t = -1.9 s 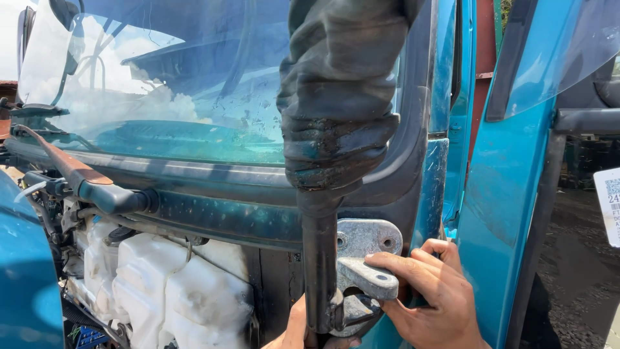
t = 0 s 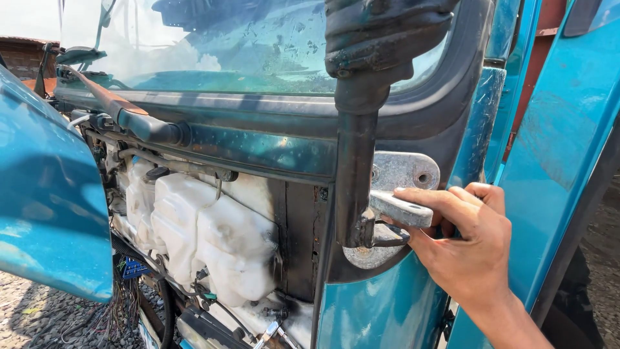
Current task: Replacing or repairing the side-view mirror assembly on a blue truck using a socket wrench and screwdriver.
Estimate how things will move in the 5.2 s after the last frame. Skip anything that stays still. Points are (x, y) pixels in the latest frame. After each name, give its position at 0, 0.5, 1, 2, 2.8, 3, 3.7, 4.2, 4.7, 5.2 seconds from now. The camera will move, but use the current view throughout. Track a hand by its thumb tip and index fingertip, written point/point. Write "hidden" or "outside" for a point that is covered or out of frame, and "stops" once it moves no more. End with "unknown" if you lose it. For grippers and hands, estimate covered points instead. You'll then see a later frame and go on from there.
black mirror arm with metal bracket: (356, 131) (355, 129) (350, 130) (337, 127) (329, 123) (334, 123) (336, 122) (331, 116) (328, 119) (375, 131)
steel bolt: hidden (312, 202) (371, 165) hidden hidden (362, 170) (362, 168) (359, 168) (361, 173) hidden
right hand: (397, 222)/(400, 197) (398, 220)/(402, 191) (401, 216)/(400, 184) (400, 222)/(396, 186) (396, 218)/(394, 186) (396, 222)/(391, 186) (395, 215)/(394, 185) (391, 213)/(388, 184) (396, 225)/(388, 187) (402, 221)/(401, 197)

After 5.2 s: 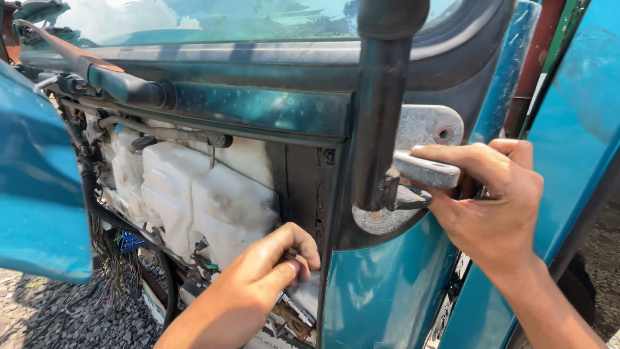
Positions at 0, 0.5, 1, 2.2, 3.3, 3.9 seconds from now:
black mirror arm with metal bracket: (383, 82) (403, 73) (373, 79) (347, 82) (348, 73) (390, 117)
steel bolt: hidden (364, 210) hidden hidden hidden (379, 205)
left hand: (287, 256)/(297, 243) (356, 238)/(358, 212) (363, 236)/(365, 215) (360, 229)/(357, 214) (372, 220)/(354, 206) (346, 235)/(341, 224)
right hand: (412, 184)/(412, 158) (433, 173)/(431, 141) (401, 170)/(413, 143) (391, 174)/(402, 145) (395, 168)/(404, 142) (416, 169)/(420, 147)

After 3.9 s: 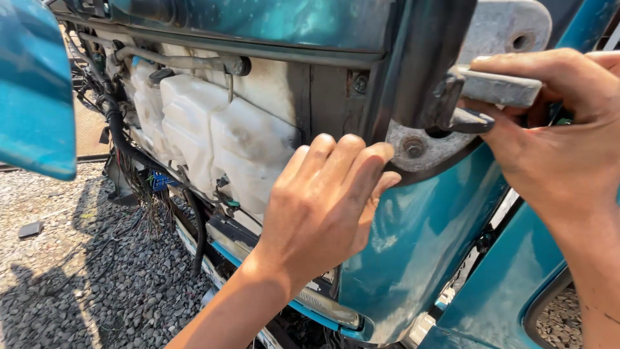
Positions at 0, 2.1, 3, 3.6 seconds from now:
black mirror arm with metal bracket: (436, 39) (347, 12) outside outside
ratchet socket wrench: hidden hidden (386, 197) (344, 165)
right hand: (461, 107)/(472, 79) (428, 124)/(505, 66) (440, 115)/(478, 79) (443, 112)/(476, 76)

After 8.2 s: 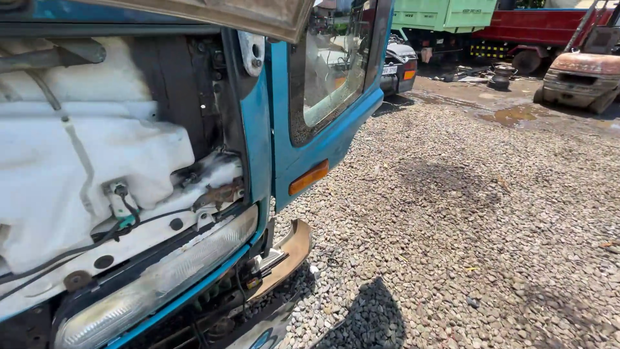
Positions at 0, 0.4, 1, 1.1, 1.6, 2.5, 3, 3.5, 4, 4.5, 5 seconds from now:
ratchet socket wrench: hidden hidden (214, 198) (233, 126) (223, 77) (228, 67) (232, 61) (233, 62) (232, 59) (233, 51) (237, 51)

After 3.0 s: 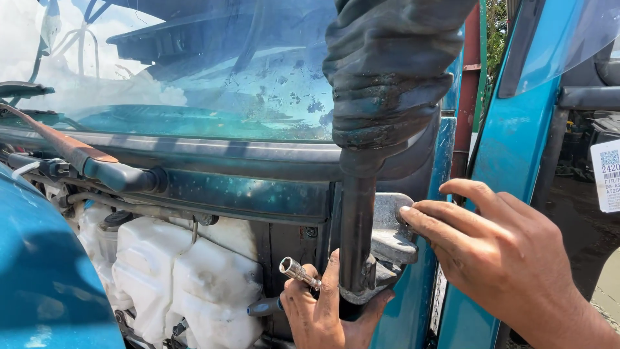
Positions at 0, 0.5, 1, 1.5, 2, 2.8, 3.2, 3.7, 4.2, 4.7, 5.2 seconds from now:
rusty bolt: (403, 217) (395, 217) (401, 213) (406, 210) (400, 212) hidden hidden hidden hidden (437, 217) (437, 217)
ratchet socket wrench: (302, 279) (301, 281) (303, 277) (305, 272) (304, 274) (301, 270) (304, 268) (295, 265) (295, 340) outside outside
left hand: (390, 298)/(334, 256) (390, 298)/(333, 255) (392, 301)/(337, 253) (394, 298)/(337, 250) (393, 299)/(338, 251) (396, 294)/(337, 247) (399, 292)/(339, 249) (394, 287)/(333, 245) (326, 331)/(308, 291) outside outside
right hand: (443, 243)/(409, 214) (422, 243)/(411, 212) (428, 245)/(410, 212) (434, 232)/(429, 204) (435, 238)/(411, 208) (429, 212)/(431, 187) (433, 200)/(454, 195) (426, 191)/(442, 193) (430, 205)/(431, 194) outside outside

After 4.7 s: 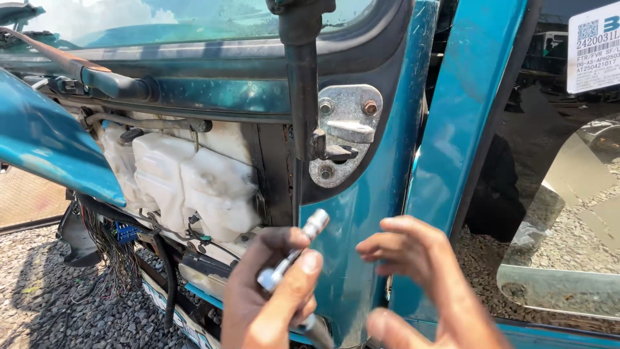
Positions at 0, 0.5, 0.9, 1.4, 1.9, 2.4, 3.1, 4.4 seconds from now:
rusty bolt: (369, 108) (369, 108) (369, 108) (369, 108) (383, 106) hidden hidden hidden
ratchet socket wrench: (278, 273) (403, 284) (412, 255) (440, 119) (437, 120) (431, 118) (418, 122) (379, 146)
left hand: (316, 261)/(309, 246) (442, 324)/(432, 288) (343, 288)/(331, 255) (314, 228)/(287, 182) (327, 235)/(296, 186) (327, 233)/(298, 185) (331, 233)/(297, 187) (353, 169)/(306, 123)
right hand: (380, 283)/(385, 222) (400, 299)/(397, 229) (392, 280)/(389, 213) (437, 131)/(420, 96) (452, 140)/(411, 104) (455, 113)/(401, 108) (395, 149)/(389, 118) (388, 101)/(382, 109)

